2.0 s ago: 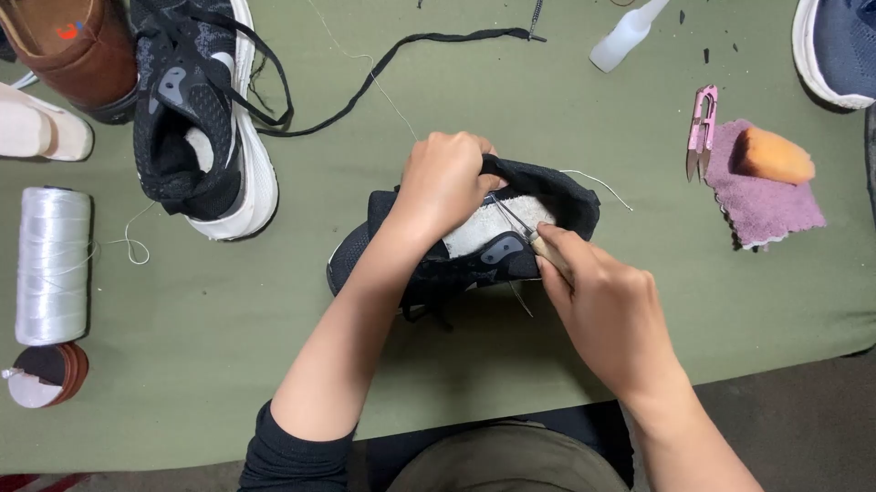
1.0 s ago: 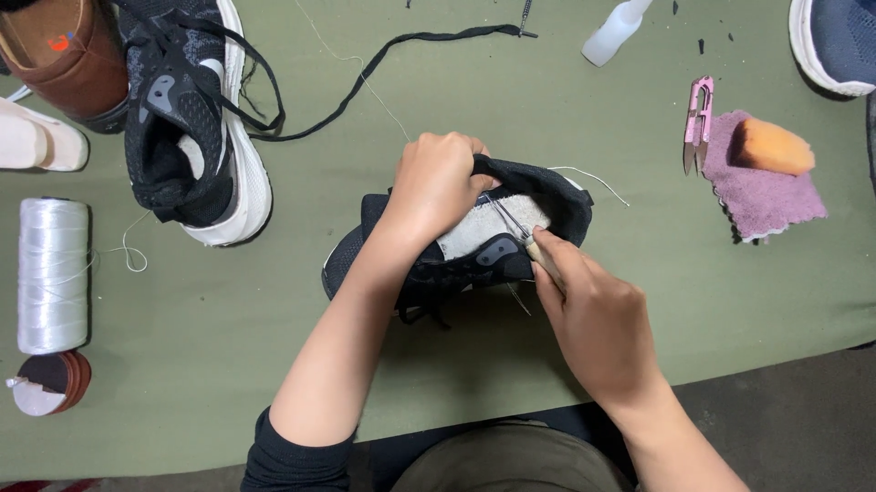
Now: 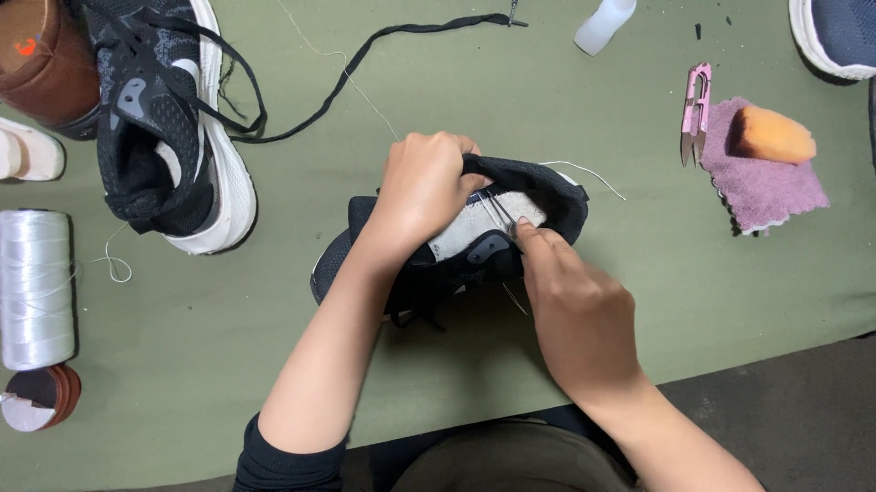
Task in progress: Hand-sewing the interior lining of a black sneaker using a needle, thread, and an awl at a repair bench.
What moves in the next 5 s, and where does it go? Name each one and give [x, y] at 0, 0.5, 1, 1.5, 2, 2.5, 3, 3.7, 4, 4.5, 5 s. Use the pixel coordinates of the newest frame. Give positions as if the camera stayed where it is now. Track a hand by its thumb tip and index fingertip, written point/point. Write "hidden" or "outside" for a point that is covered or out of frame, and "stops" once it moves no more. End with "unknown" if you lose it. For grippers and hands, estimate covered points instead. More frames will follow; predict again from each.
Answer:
black sneaker with white sole: [452, 238] [452, 246] [472, 266] [474, 266] [450, 246] stops
wooden-handled awl: [520, 235] [517, 237] [521, 242] [525, 246] [530, 250] [530, 253] [530, 250] [515, 231] [509, 240] [505, 223] [522, 234]
white stitching thread: [590, 172] [580, 166] [579, 159] [585, 162] [607, 190] stops
left hand: [480, 183]/[473, 176] [471, 193]/[476, 188] [517, 254]/[522, 249] [507, 247]/[519, 244] [465, 185]/[472, 180] [466, 180]/[471, 173] [467, 182]/[474, 176] [466, 186]/[463, 187] [471, 193]/[460, 192] [459, 192]/[462, 196] [455, 192]/[464, 193]
right hand: [538, 255]/[524, 229] [537, 260]/[523, 236] [535, 314]/[548, 305] [534, 317]/[545, 301] [531, 257]/[529, 235] [534, 260]/[530, 240] [534, 261]/[526, 238] [551, 249]/[536, 246] [526, 254]/[512, 243] [535, 243]/[526, 231] [516, 242]/[524, 222]

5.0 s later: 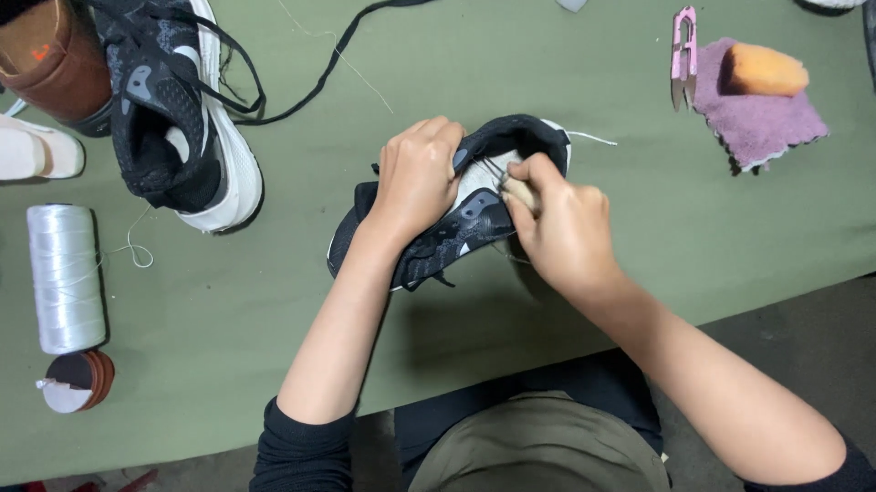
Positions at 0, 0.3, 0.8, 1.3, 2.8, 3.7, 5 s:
black sneaker with white sole: [449, 205] [449, 201] [458, 220] [468, 222] [466, 224] [471, 227] [461, 227]
wooden-handled awl: [516, 189] [495, 174] [529, 225] [553, 278] [543, 255] [546, 253] [552, 256]
white stitching thread: [590, 135] [589, 135] [584, 123] [569, 111] [584, 116] [587, 119] [574, 122]
left hand: [447, 153]/[456, 154] [444, 151]/[453, 153] [479, 191]/[484, 177] [491, 213]/[498, 205] [484, 204]/[495, 206] stops
right hand: [511, 198]/[517, 176] [510, 180]/[512, 185] [519, 232]/[527, 212] [538, 275]/[556, 253] [532, 252]/[539, 244] [543, 248]/[539, 238] [540, 254]/[548, 244]

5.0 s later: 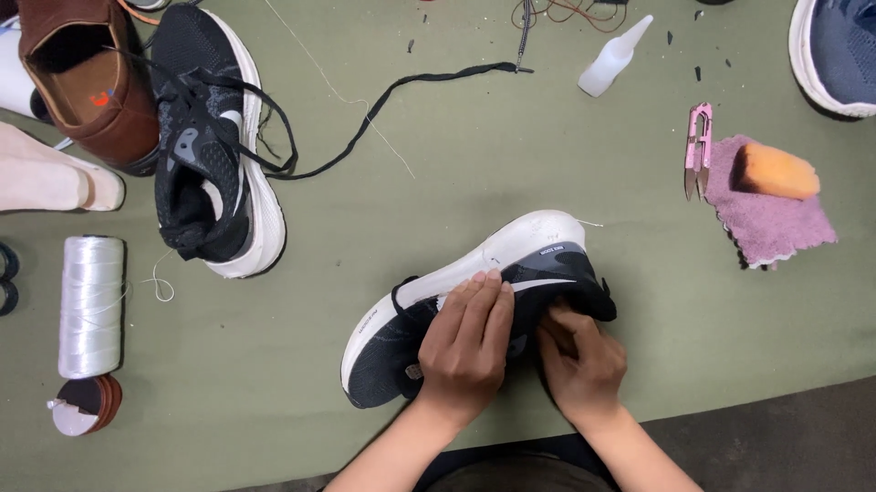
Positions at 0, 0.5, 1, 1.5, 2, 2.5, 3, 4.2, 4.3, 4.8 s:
white stitching thread: [589, 223] [596, 242] [597, 236] [604, 242] [600, 242] [486, 264] [491, 259] hidden hidden [497, 274]
left hand: [497, 292]/[506, 291] [499, 304]/[509, 300] [498, 299]/[511, 298] [494, 318]/[513, 297] [474, 262]/[509, 232] [487, 267]/[467, 263] [487, 241]/[475, 247] [501, 247]/[506, 260] [483, 249]/[498, 258] [491, 285]/[477, 297]

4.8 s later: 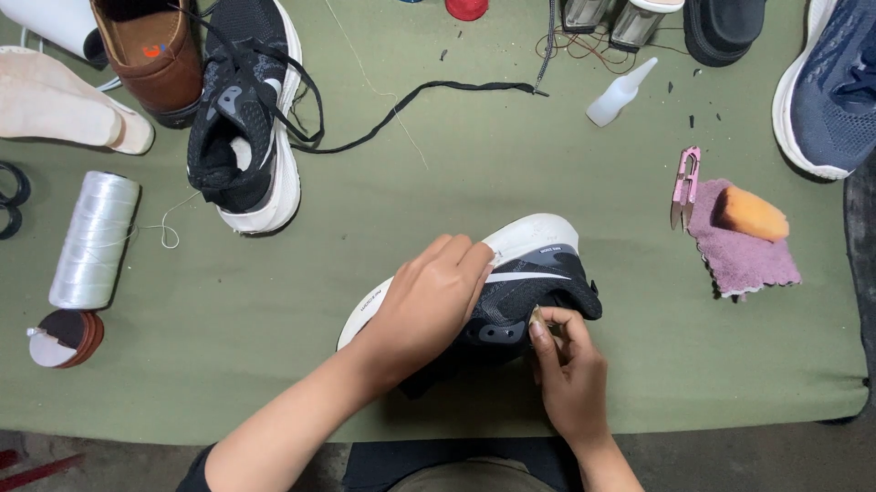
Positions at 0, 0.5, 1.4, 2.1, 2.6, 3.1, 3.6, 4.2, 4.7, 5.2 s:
wooden-handled awl: [541, 321] [543, 325] [541, 324] [542, 326] [543, 326] [546, 340] stops
white stitching thread: [493, 258] [485, 258] [423, 296] [487, 253] [485, 252] [432, 308] [433, 313] [436, 304] stops
left hand: [486, 268]/[471, 278] [475, 266]/[463, 277] [378, 330]/[374, 302] [484, 251]/[482, 231] [485, 254]/[487, 240] [475, 247]/[463, 260] [489, 256]/[487, 266] [491, 265]/[484, 266] [500, 256]/[493, 262] [505, 257]/[496, 259]

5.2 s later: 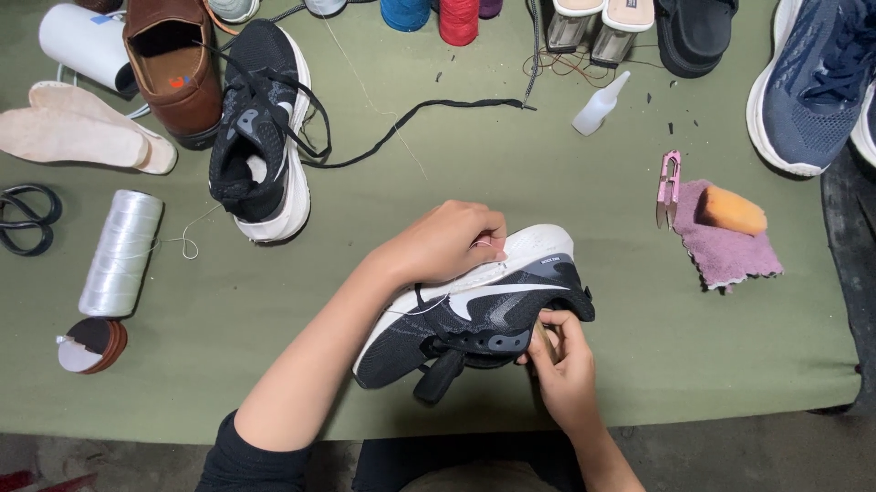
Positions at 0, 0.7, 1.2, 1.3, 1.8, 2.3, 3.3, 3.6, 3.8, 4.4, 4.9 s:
wooden-handled awl: [545, 335] [540, 320] [537, 319] [536, 319] [538, 321] stops
white stitching thread: [441, 299] [492, 262] [493, 259] [487, 258] [490, 264] [394, 351] stops
left hand: [500, 254]/[492, 256] [505, 243]/[493, 249] [485, 260]/[471, 272] [471, 266]/[453, 280] [488, 280]/[478, 271] [493, 264]/[486, 274] stops

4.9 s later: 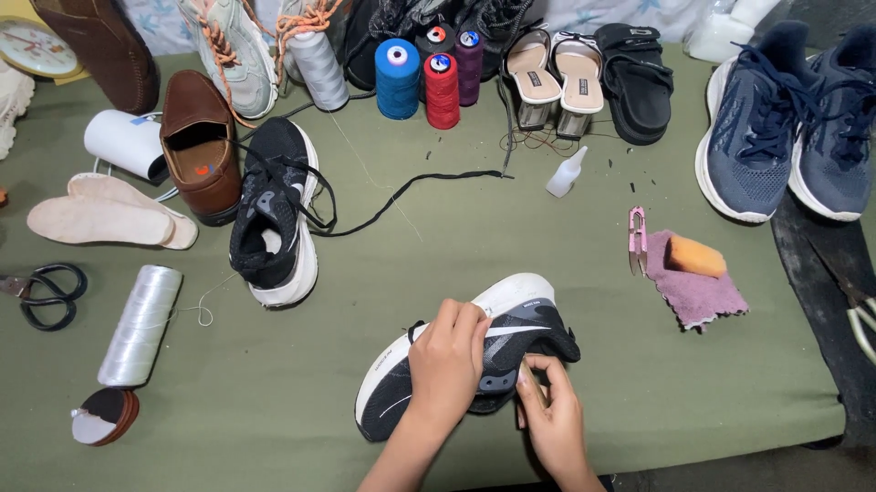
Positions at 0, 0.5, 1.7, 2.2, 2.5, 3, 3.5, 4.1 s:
black sneaker with white sole: [465, 357] [466, 357] [463, 353] [462, 342] [462, 338] [458, 335] [453, 331] [452, 330]
wooden-handled awl: [531, 374] [530, 375] [528, 379] [527, 373] [517, 355] [505, 347] stops
white stitching thread: [396, 405] [397, 404] [480, 310] [405, 344] [356, 367] [360, 341] [366, 344] [507, 337]
left hand: [481, 316]/[477, 326] [480, 315]/[477, 328] [473, 313]/[470, 319] [506, 345]/[476, 300] [505, 383]/[478, 298] [461, 358]/[473, 296] [435, 318]/[463, 301] [440, 313]/[455, 305]
right hand: [522, 375]/[518, 371] [522, 374]/[518, 371] [519, 375]/[519, 366] [516, 369]/[514, 362] [524, 351]/[515, 370] [504, 355]/[501, 362] [506, 356]/[503, 363] [496, 360]/[503, 349]

